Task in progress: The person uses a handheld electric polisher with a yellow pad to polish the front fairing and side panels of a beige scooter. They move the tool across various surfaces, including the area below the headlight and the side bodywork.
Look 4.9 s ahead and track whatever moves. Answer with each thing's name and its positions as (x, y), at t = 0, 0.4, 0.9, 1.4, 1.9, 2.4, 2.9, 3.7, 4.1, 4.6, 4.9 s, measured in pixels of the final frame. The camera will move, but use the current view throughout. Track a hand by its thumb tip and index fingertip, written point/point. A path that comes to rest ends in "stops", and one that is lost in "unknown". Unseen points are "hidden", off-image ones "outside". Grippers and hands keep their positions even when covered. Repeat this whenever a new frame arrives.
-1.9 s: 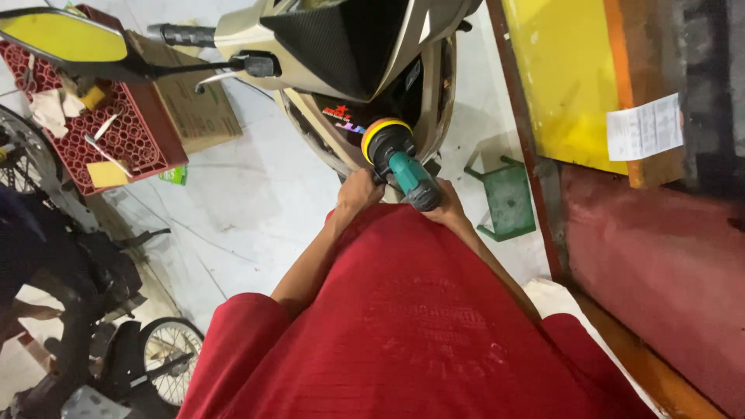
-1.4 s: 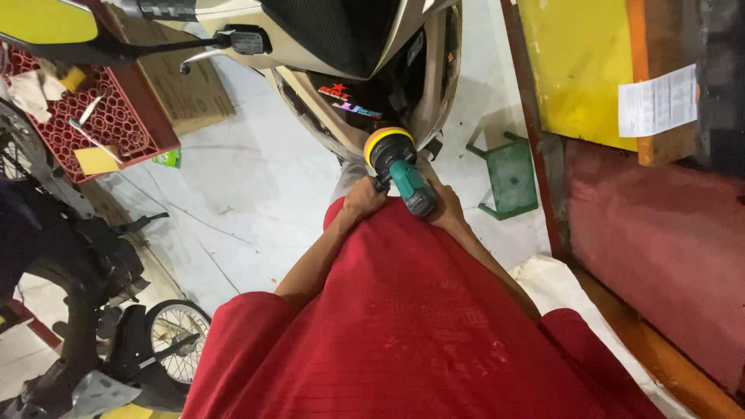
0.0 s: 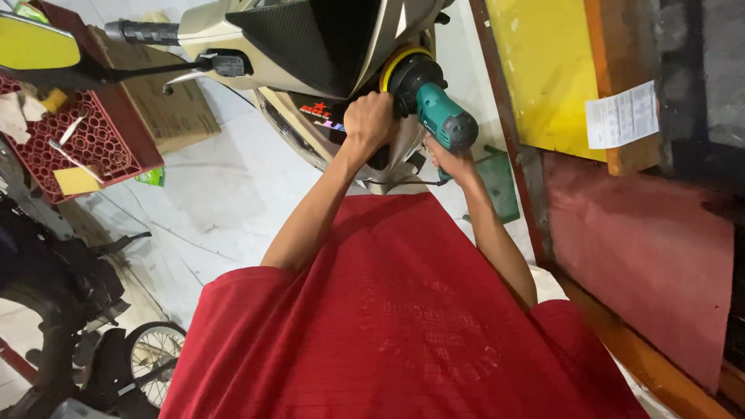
teal electric polisher with yellow pad: (428, 99) (401, 145) (388, 171) (364, 152) (342, 143) (413, 171) (422, 145) (427, 127) (405, 148) (393, 166) (394, 166)
left hand: (390, 115)/(383, 111) (381, 170)/(370, 170) (372, 196)/(365, 194) (352, 176)/(348, 176) (345, 161)/(336, 166) (398, 188)/(393, 188) (401, 164)/(388, 163) (394, 144)/(391, 146) (385, 177)/(375, 175) (382, 188)/(371, 190) (380, 188)/(373, 187)
right hand: (424, 136)/(427, 139) (412, 182)/(419, 175) (406, 208)/(410, 196) (387, 192)/(392, 171) (375, 182)/(378, 160) (424, 202)/(426, 194) (427, 175)/(432, 170) (431, 161)/(433, 167) (414, 183)/(424, 188) (407, 198)/(412, 187) (406, 197)/(412, 171)

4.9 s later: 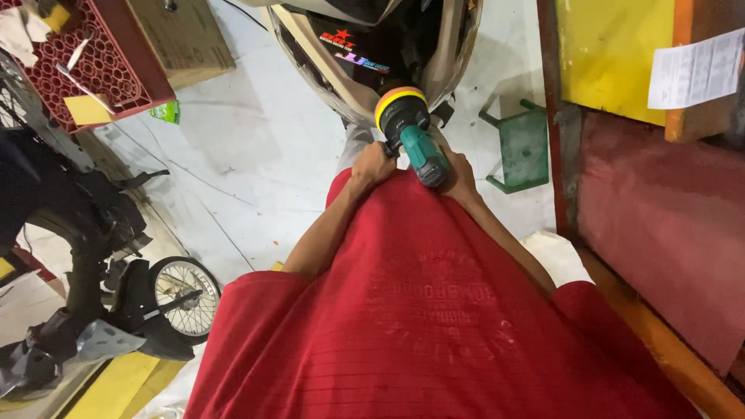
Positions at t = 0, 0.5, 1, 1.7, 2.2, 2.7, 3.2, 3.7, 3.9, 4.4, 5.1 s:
teal electric polisher with yellow pad: (412, 135) (418, 99) (455, 57) (420, 106) (409, 159) (410, 130) (458, 69) (486, 33) (474, 48) (432, 89) (404, 128)
left hand: (395, 157)/(388, 156) (392, 121)/(383, 121) (420, 81)/(407, 75) (398, 134)/(383, 132) (398, 175)/(389, 174) (389, 148)/(382, 146) (428, 92)/(412, 84) (437, 40)/(431, 44) (435, 62)/(423, 61) (408, 112)/(395, 110) (390, 150)/(381, 149)
right hand: (422, 171)/(431, 142) (427, 143)/(438, 141) (454, 108)/(462, 100) (435, 149)/(448, 133) (425, 192)/(433, 167) (417, 173)/(429, 156) (450, 119)/(461, 104) (474, 88)/(475, 93) (465, 102)/(471, 108) (435, 135)/(440, 118) (416, 173)/(426, 148)

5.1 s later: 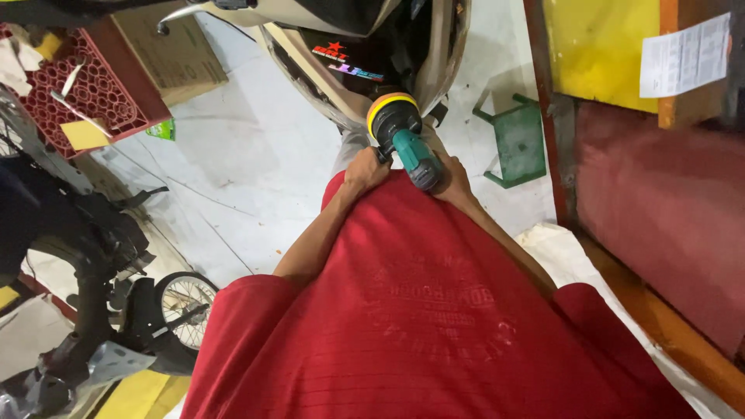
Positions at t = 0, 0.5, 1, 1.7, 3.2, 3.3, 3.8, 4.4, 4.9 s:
teal electric polisher with yellow pad: (403, 140) (356, 92) (372, 99) (398, 130) (431, 101) (429, 105) (412, 116) (439, 179) (518, 219)
left hand: (390, 161)/(382, 160) (343, 118)/(338, 116) (361, 120)/(356, 123) (384, 154)/(376, 154) (406, 125)/(390, 106) (403, 114)/(387, 105) (355, 110)/(357, 107) (358, 152)/(383, 161) (324, 191)/(316, 203)
right hand: (417, 182)/(424, 157) (384, 141)/(391, 103) (390, 142)/(400, 121) (417, 167)/(422, 151) (429, 139)/(434, 144) (427, 143)/(426, 137) (407, 155)/(403, 146) (411, 211)/(410, 188) (471, 238)/(460, 200)

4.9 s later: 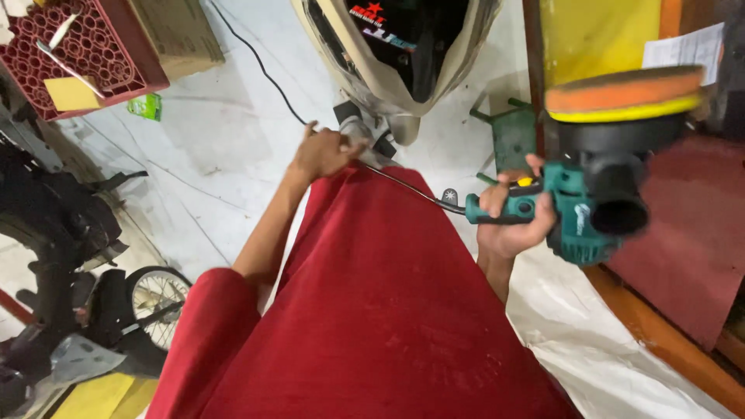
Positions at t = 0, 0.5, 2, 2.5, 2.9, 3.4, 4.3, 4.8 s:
teal electric polisher with yellow pad: (600, 175) (531, 160) (400, 135) (427, 163) (440, 153) (444, 130) (433, 113) (429, 120)
left hand: (368, 143)/(352, 158) (318, 121)/(303, 132) (409, 151)/(422, 114) (404, 172)/(424, 156) (400, 166)/(402, 150) (397, 136)/(401, 107) (389, 125)/(387, 96) (390, 132)/(380, 117)
right hand: (543, 194)/(530, 155) (476, 190)/(484, 162) (402, 225)/(395, 204) (422, 265)/(461, 195) (430, 196)/(432, 182) (412, 186)/(456, 159) (426, 169)/(453, 156) (426, 166)/(445, 158)

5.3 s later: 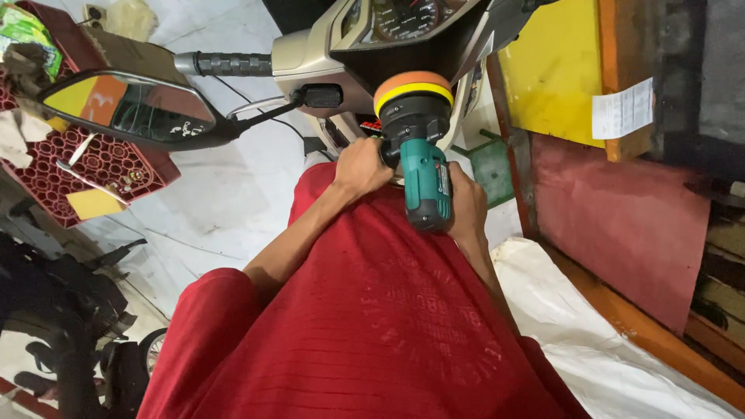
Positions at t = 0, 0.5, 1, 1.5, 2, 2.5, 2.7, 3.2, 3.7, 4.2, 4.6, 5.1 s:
teal electric polisher with yellow pad: (419, 149) (409, 124) (388, 122) (414, 151) (379, 122) (370, 125) (401, 130) (391, 143) (432, 115) (373, 117) (394, 134) (408, 126)
left hand: (389, 165)/(382, 157) (375, 150)/(377, 129) (369, 140)/(361, 122) (385, 171)/(377, 160) (359, 149)/(350, 131) (356, 149)/(347, 138) (372, 151)/(367, 135) (365, 168)/(362, 160) (398, 136)/(384, 129) (355, 139)/(341, 133) (367, 155)/(360, 148) (368, 150)/(369, 137)
right hand: (424, 189)/(439, 178) (417, 185)/(439, 160) (410, 187)/(427, 159) (426, 194)/(438, 171) (407, 181)/(423, 159) (405, 183)/(410, 154) (422, 180)/(435, 162) (408, 175)/(413, 163) (434, 169)/(444, 147) (401, 171)/(408, 145) (409, 185)/(423, 164) (411, 181)/(431, 159)

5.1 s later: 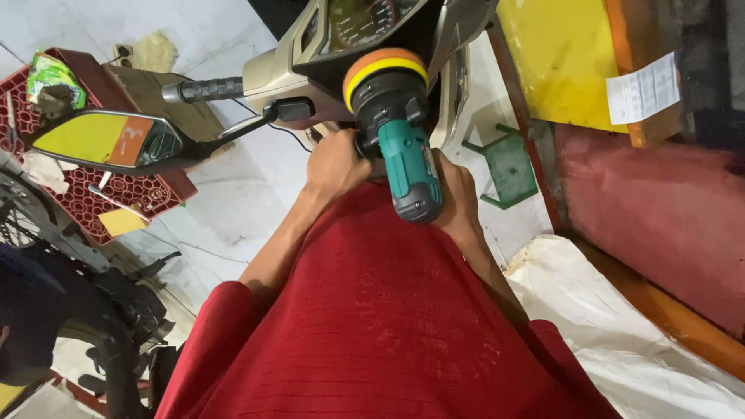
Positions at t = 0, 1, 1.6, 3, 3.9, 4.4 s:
teal electric polisher with yellow pad: (395, 130) (373, 146) (381, 154) (387, 158) (392, 166) (391, 166)
left hand: (360, 158)/(360, 144) (353, 171)/(353, 166) (358, 181)/(355, 168) (364, 179)/(360, 174) (365, 188)/(361, 181) (363, 192)/(358, 183)
right hand: (401, 185)/(420, 160) (396, 207)/(407, 181) (398, 211)/(415, 190) (398, 203)/(412, 189) (398, 211)/(413, 198) (395, 207)/(409, 193)

